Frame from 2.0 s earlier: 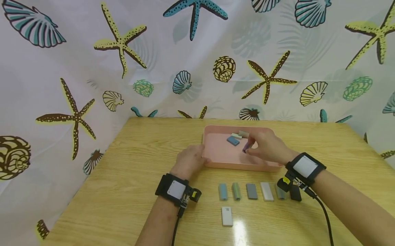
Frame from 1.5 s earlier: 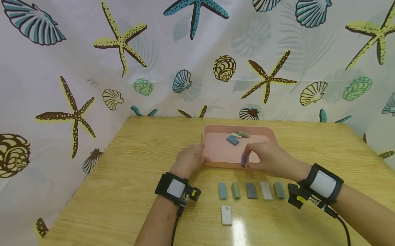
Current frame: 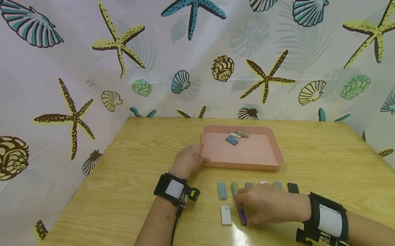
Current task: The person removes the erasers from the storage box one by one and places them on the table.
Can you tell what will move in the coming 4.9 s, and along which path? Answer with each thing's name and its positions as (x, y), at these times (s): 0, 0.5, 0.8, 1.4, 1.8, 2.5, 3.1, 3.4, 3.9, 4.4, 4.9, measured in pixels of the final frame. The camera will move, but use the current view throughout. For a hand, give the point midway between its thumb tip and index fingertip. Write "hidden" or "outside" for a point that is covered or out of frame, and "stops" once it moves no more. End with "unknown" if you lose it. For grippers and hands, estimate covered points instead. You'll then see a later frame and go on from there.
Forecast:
blue rectangular eraser: (231, 140) (231, 140) (231, 140) (231, 140) (230, 140) (232, 144) (237, 148) (242, 155) (250, 176) (255, 206) (258, 214)
right hand: (243, 213) (238, 194) (235, 163) (232, 141) (230, 140) (230, 145) (235, 149) (240, 155) (248, 177) (253, 203) (256, 212)

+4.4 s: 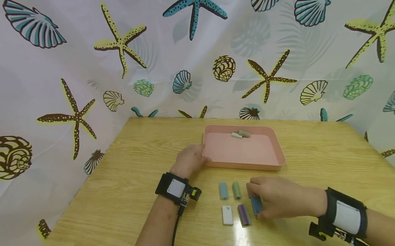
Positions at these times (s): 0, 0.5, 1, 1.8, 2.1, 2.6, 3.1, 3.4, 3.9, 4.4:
blue rectangular eraser: (257, 206) (259, 214) stops
tan eraser: (244, 133) (244, 133) (244, 133) (244, 133) (244, 133) hidden hidden hidden hidden (255, 147)
right hand: (254, 203) (257, 212) (253, 200) (247, 140) (243, 134) (243, 132) (240, 133) (242, 133) (243, 136) (248, 147)

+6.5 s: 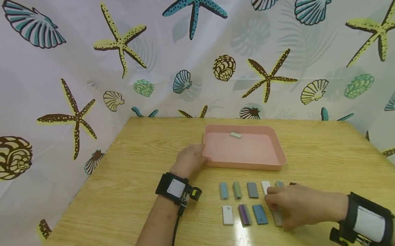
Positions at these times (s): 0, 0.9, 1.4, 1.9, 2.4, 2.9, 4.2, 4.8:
pale greenish-white eraser: (236, 135) (236, 135) (236, 135) (235, 135) (233, 136) (238, 140) (262, 163) (282, 193)
right hand: (276, 214) (246, 148) (239, 137) (233, 134) (231, 134) (236, 138) (261, 163) (280, 192)

